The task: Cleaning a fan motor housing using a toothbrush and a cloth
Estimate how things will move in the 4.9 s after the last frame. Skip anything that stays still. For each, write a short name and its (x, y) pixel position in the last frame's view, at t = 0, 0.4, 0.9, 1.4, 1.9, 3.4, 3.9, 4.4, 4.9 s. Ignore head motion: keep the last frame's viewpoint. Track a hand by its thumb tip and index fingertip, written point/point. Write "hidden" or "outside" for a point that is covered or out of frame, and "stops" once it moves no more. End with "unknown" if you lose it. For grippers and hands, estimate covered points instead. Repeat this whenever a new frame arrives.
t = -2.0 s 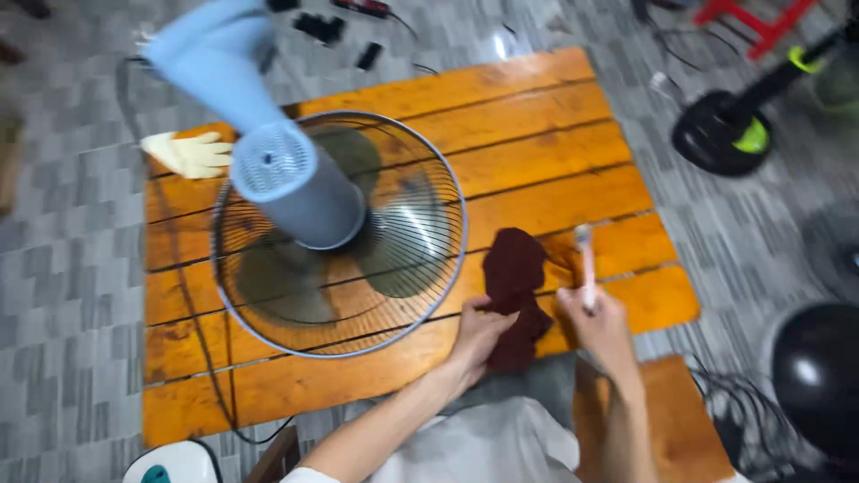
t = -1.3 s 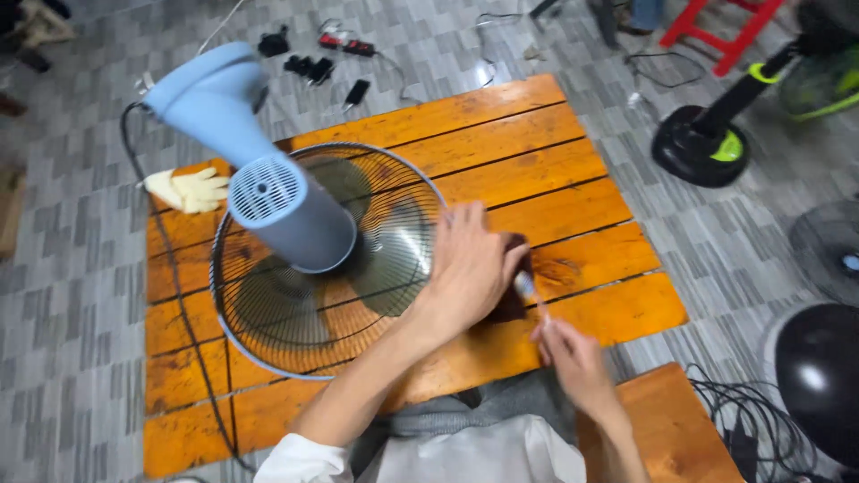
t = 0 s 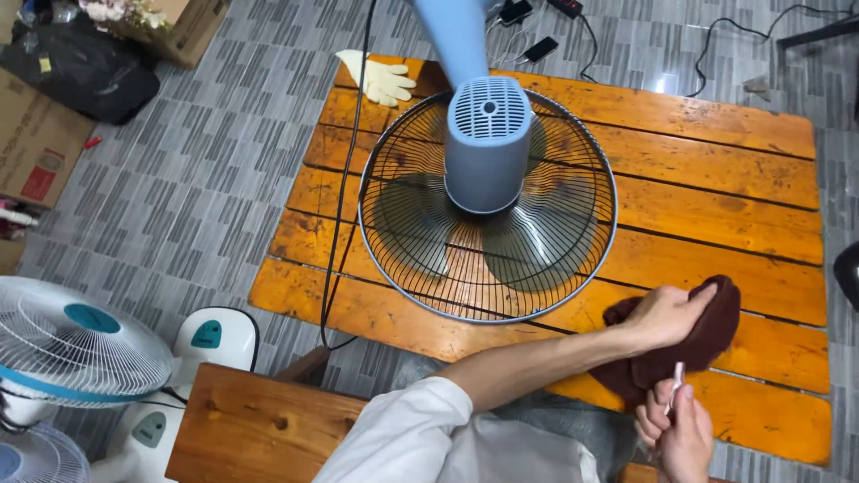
light blue electric fan: (486, 158) (486, 158) (486, 158) (486, 158) (486, 136) (496, 136) stops
white and pink toothbrush: (676, 380) (695, 372) (701, 363) (634, 256) (561, 140) (574, 130) (556, 106) (523, 132) (538, 106)
dark maroon cloth: (678, 342) (711, 319) (693, 344) (655, 287) stops
left hand: (719, 289)/(690, 329) (726, 307)/(716, 327) (727, 299)/(710, 321) (571, 161)/(507, 105) (522, 140)/(455, 80) (518, 131)/(453, 77) (518, 132)/(447, 77) (511, 127)/(445, 76) (509, 126)/(445, 75)
right hand: (689, 385)/(663, 405) (705, 377)/(678, 396) (708, 377)/(681, 395) unknown

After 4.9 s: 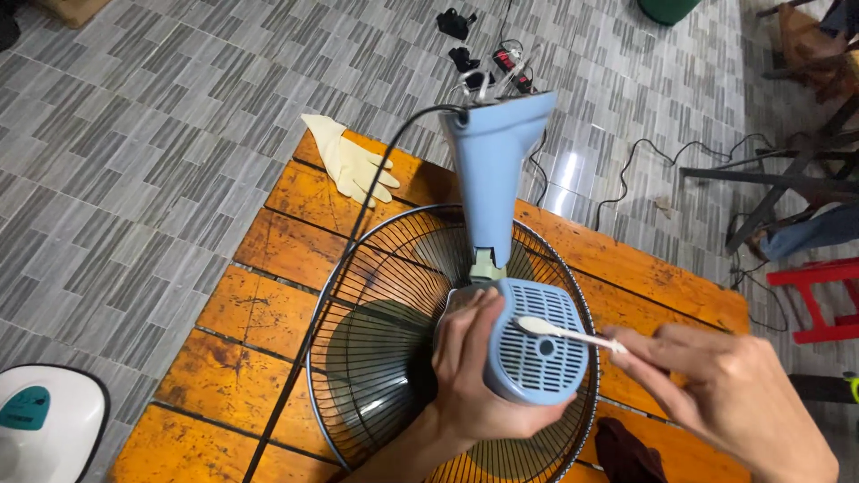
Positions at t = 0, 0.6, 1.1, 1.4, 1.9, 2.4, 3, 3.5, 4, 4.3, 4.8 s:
white and pink toothbrush: (591, 341) (561, 328) (638, 334) (626, 328) (598, 288) (568, 277) (593, 282) (570, 284) (575, 289) (613, 278) (562, 275)
left hand: (566, 382)/(495, 299) (555, 377)/(488, 298) (563, 378)/(489, 300) (567, 379)/(493, 302) (572, 377)/(494, 304) (571, 367)/(493, 299) (567, 351)/(497, 297) (571, 357)/(498, 297) (569, 352)/(497, 297) (569, 354)/(496, 295) (572, 360)/(494, 297)
right hand: (623, 358)/(610, 327) (607, 358)/(598, 326) (665, 362)/(652, 331) (647, 352)/(626, 321) (615, 315)/(593, 304) (597, 298)/(586, 293) (611, 308)/(592, 293) (596, 302)/(584, 286) (597, 304)/(585, 292) (627, 296)/(612, 286) (584, 296)/(564, 289)

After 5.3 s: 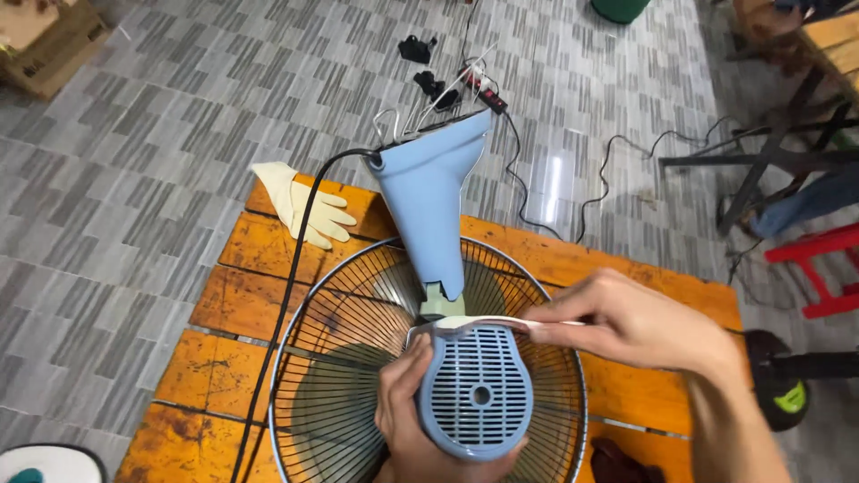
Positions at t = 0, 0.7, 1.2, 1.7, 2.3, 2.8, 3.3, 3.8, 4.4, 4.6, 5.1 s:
light blue electric fan: (472, 373) (481, 379) (485, 382) (483, 377) (478, 378) (472, 380) (476, 379) (476, 381) (481, 382) (483, 382) (490, 375)
white and pink toothbrush: (510, 321) (533, 346) (592, 405) (556, 418) (579, 411) (563, 422) (587, 427) (612, 422) (594, 412) (607, 369) (573, 420)
left hand: (517, 424)/(421, 349) (533, 434)/(429, 349) (534, 433)/(430, 350) (530, 427)/(434, 352) (528, 431)/(430, 356) (526, 432)/(429, 356) (529, 432)/(434, 357) (528, 432)/(432, 358) (530, 431)/(431, 356) (531, 435)/(434, 356) (538, 431)/(437, 348)
right hand: (541, 342)/(515, 330) (572, 373)/(545, 365) (619, 430)/(598, 419) (586, 438)/(566, 405) (595, 426)/(573, 395) (601, 429)/(584, 395) (622, 443)/(609, 409) (651, 444)/(639, 412) (626, 429)/(611, 391) (639, 403)/(623, 370) (609, 433)/(591, 388)

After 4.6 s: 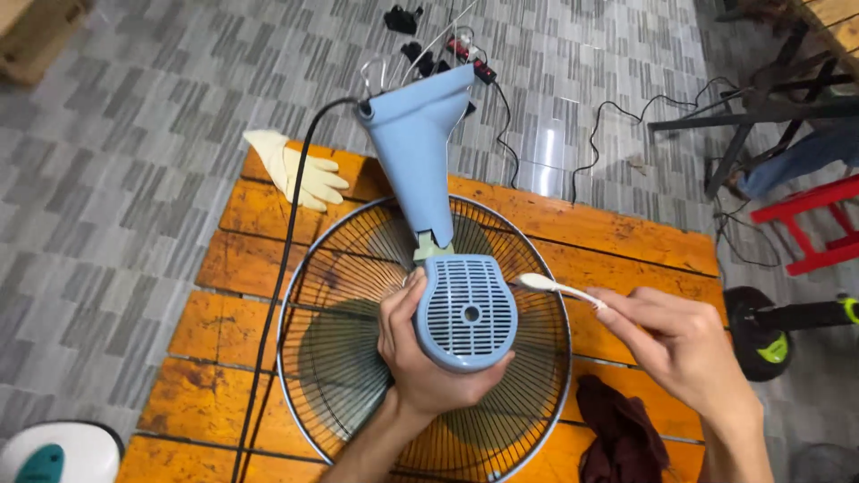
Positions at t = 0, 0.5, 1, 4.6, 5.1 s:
white and pink toothbrush: (577, 294) (545, 336) (562, 301) (545, 269) (545, 258)
right hand: (604, 320)/(591, 294) (576, 345)/(560, 307) (602, 320)/(580, 286) (578, 286)/(559, 268) (574, 276)/(554, 264)

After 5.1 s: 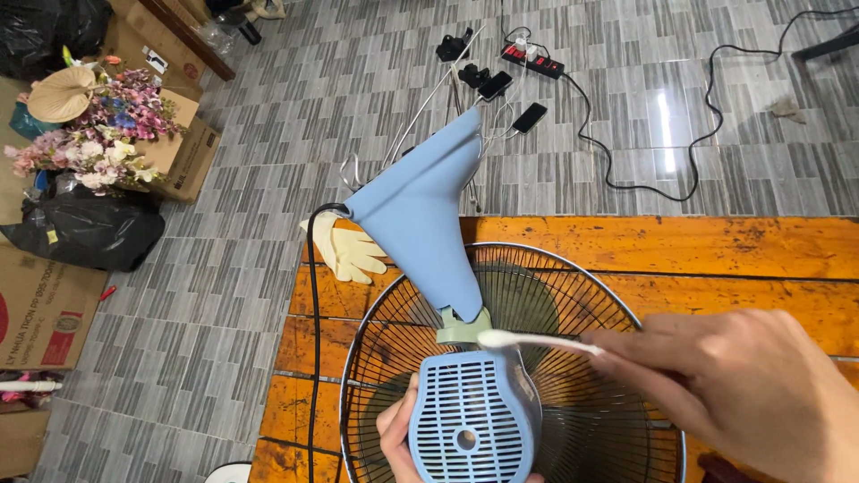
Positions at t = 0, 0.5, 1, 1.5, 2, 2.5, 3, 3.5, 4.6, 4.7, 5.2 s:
light blue electric fan: hidden (475, 400) (479, 402) (469, 399) (466, 399) (461, 406) (462, 409) (459, 408) (495, 422) (495, 429) (501, 427)
white and pink toothbrush: (564, 343) (549, 343) (490, 345) (367, 342) (394, 293) (355, 399) (329, 474) outside outside outside (621, 456)
right hand: (602, 370)/(581, 348) (595, 369)/(588, 361) (599, 364)/(577, 346) (516, 343)/(524, 334) (543, 293)/(529, 284) (548, 390)/(532, 355) (544, 429)/(533, 389) (633, 476)/(609, 424) (709, 444)/(678, 474) (701, 424)/(695, 474) (633, 394)/(647, 455)

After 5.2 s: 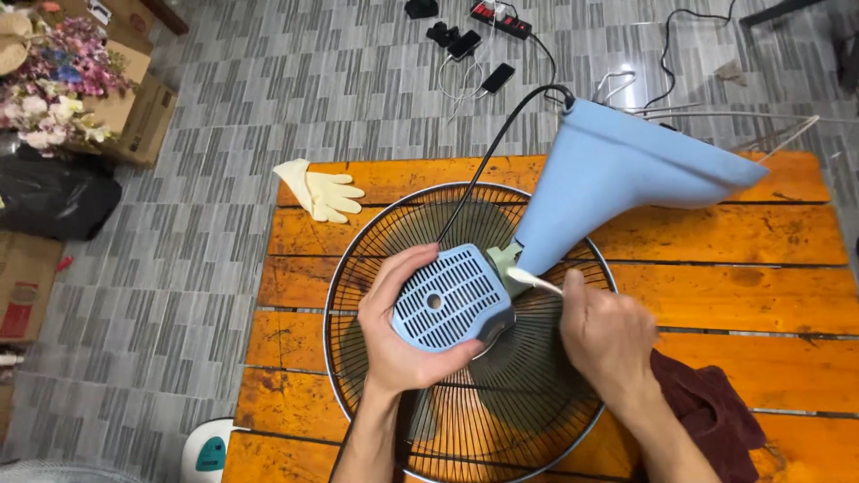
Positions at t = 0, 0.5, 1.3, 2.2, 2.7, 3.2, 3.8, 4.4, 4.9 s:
light blue electric fan: (463, 298) (461, 297) (464, 297) (466, 300) (466, 338) (467, 370) (469, 390) (463, 345) (474, 335)
white and pink toothbrush: (550, 287) (535, 267) (575, 331) (627, 236) (768, 344) (767, 393) stops
dark maroon cloth: (705, 419) (705, 419) (705, 419) (705, 419) (705, 419) outside outside (674, 364) (640, 344)
left hand: (477, 342)/(433, 258) (476, 341)/(430, 246) (482, 337)/(430, 244) (479, 341)/(430, 245) (477, 369)/(437, 262) (454, 382)/(452, 276) (544, 298)/(578, 243) (699, 230)/(717, 144) (694, 223)/(648, 170)
right hand: (572, 281)/(583, 335) (557, 274)/(558, 328) (576, 356)/(555, 357) (645, 267)/(648, 257) (769, 362)/(775, 365) outside/(746, 478) outside (702, 304)/(691, 282) (630, 292)/(622, 282)

